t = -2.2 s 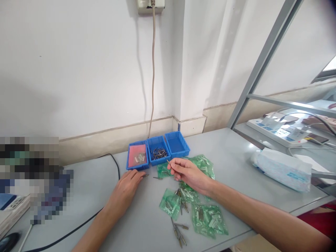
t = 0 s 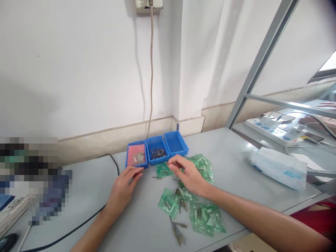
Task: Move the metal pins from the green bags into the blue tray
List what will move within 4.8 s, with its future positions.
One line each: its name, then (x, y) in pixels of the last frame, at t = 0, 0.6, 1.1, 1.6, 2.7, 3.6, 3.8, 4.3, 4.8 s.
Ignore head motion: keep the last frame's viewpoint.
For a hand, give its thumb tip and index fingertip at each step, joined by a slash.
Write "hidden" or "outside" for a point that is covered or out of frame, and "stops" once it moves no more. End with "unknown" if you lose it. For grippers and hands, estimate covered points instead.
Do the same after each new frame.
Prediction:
small metal sleeve: (143, 170) (143, 169) (144, 169) (145, 172) (145, 174) (145, 176) (145, 177) (144, 175) (144, 173)
left hand: (141, 174)/(144, 170) (140, 174)/(143, 167) (141, 175)/(145, 167) (143, 176)/(143, 172) (143, 176)/(145, 176) (143, 176)/(144, 177) (144, 177)/(143, 179) (143, 177)/(142, 178) (142, 176)/(144, 174)

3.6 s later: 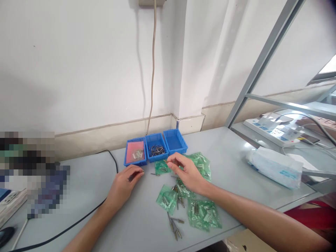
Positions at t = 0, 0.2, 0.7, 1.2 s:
right hand: (170, 162)/(168, 165) (171, 161)/(170, 164) (171, 156)/(170, 162) (168, 162)/(170, 163)

